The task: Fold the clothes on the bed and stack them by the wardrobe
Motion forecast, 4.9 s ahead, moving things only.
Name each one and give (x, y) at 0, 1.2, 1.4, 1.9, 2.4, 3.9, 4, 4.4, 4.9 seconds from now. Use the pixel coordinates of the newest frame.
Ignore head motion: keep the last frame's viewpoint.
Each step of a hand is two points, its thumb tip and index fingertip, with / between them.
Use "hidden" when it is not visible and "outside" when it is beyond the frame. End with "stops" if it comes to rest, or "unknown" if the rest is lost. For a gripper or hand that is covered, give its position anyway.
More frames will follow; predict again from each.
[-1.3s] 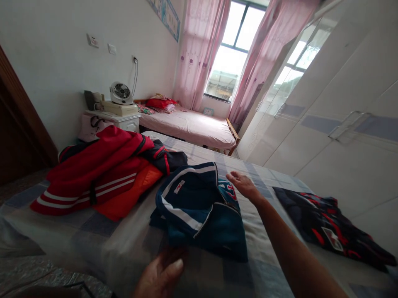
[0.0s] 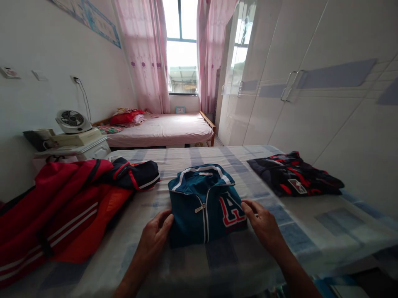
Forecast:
teal and gray jacket with letter A: (205, 205) (208, 203) (208, 202) (210, 203) (210, 198) (206, 197) (207, 199) (207, 201) (207, 204)
left hand: (175, 212)/(175, 208) (180, 193)/(179, 196) (186, 190)/(183, 186) (199, 203)/(201, 189) (209, 214)/(214, 201) (189, 153)/(192, 160) (189, 154)/(191, 160) (198, 185)/(200, 172) (179, 192)/(177, 181)
right hand: (243, 204)/(239, 204) (236, 194)/(235, 197) (232, 193)/(230, 194) (226, 187)/(229, 190) (225, 183)/(223, 184) (227, 162)/(225, 162) (224, 162)/(220, 163) (214, 167)/(211, 158) (229, 176)/(225, 183)

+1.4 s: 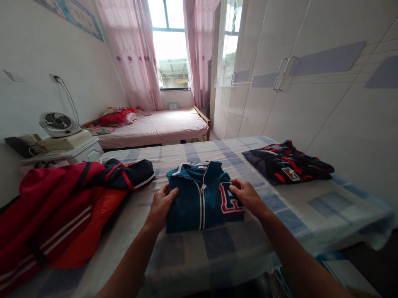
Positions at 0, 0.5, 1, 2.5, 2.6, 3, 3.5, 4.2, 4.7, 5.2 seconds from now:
teal and gray jacket with letter A: (203, 197) (205, 197) (205, 192) (202, 192) (202, 194) (203, 196) (203, 198) (202, 197) (278, 130) (272, 143)
left hand: (181, 187)/(178, 183) (195, 198)/(196, 184) (206, 209)/(210, 195) (183, 149)/(187, 156) (182, 150)/(185, 156) (193, 180)/(194, 167) (175, 189)/(173, 179) (172, 189)/(172, 182) (172, 191)/(173, 186) (173, 193)/(175, 190)
right hand: (227, 186)/(226, 187) (221, 180)/(224, 183) (221, 177)/(219, 177) (221, 156)/(219, 156) (218, 156)/(215, 157) (208, 162)/(206, 153) (225, 170)/(221, 176) (215, 174)/(208, 177) (298, 125)/(289, 128) unknown

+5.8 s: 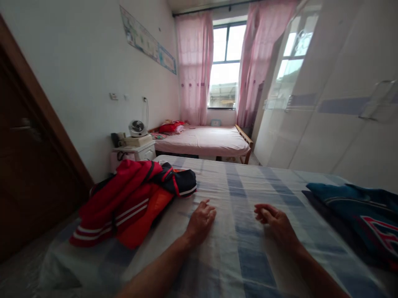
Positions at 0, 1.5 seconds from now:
red, navy and white track jacket: (127, 197) (204, 223)
right hand: (262, 208)/(257, 206) (258, 211)/(251, 211)

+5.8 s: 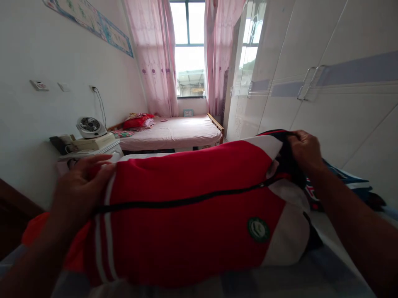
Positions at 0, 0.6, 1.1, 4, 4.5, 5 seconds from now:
red, navy and white track jacket: (196, 211) (224, 218) (222, 220) (217, 207) (214, 209) (213, 206)
orange garment: (50, 240) (50, 240) (90, 208) (105, 202) stops
left hand: (118, 169)/(113, 159) (158, 214)/(161, 208) (153, 184)/(158, 183) (154, 210)/(155, 206) (150, 220)/(149, 208) (150, 210)/(152, 201)
right hand: (285, 139)/(283, 138) (291, 183)/(291, 173) (273, 196)/(270, 189) (317, 211)/(314, 213) (296, 209)/(299, 205) (286, 192)/(286, 183)

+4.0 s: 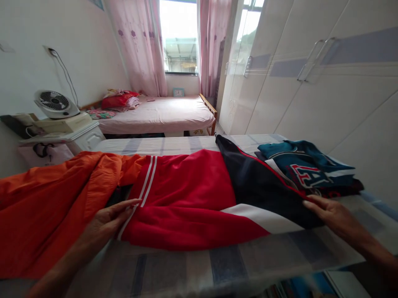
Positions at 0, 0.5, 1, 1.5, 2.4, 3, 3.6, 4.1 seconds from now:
red, navy and white track jacket: (208, 199) (205, 199) (204, 197) (207, 199) (211, 183) (217, 201) (214, 198) (210, 199)
left hand: (134, 207)/(138, 200) (132, 217)/(132, 202) (132, 205)/(135, 194) (162, 213)/(167, 200) (225, 145)/(222, 141) (152, 192)/(149, 169) (134, 213)/(150, 203) (151, 171)/(157, 166)
right hand: (307, 199)/(304, 200) (287, 196)/(290, 191) (280, 180)/(281, 171) (255, 205)/(250, 201) (258, 210)/(250, 204) (260, 214)/(251, 207) (271, 231)/(268, 231) (266, 170)/(260, 167)

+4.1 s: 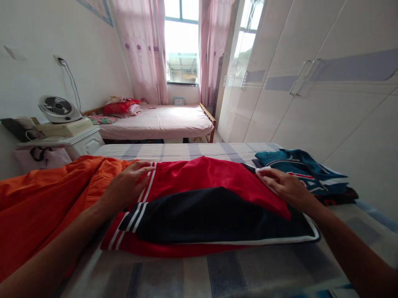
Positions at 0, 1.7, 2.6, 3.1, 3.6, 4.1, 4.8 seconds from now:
red, navy and white track jacket: (208, 205) (193, 203) (210, 199) (207, 213) (196, 213) (202, 211) (203, 214)
left hand: (151, 176)/(157, 171) (161, 169)/(162, 168) (157, 159)/(155, 159) (150, 176)/(159, 172) (142, 187)/(155, 179) (142, 181)/(151, 173) (142, 191)/(156, 182)

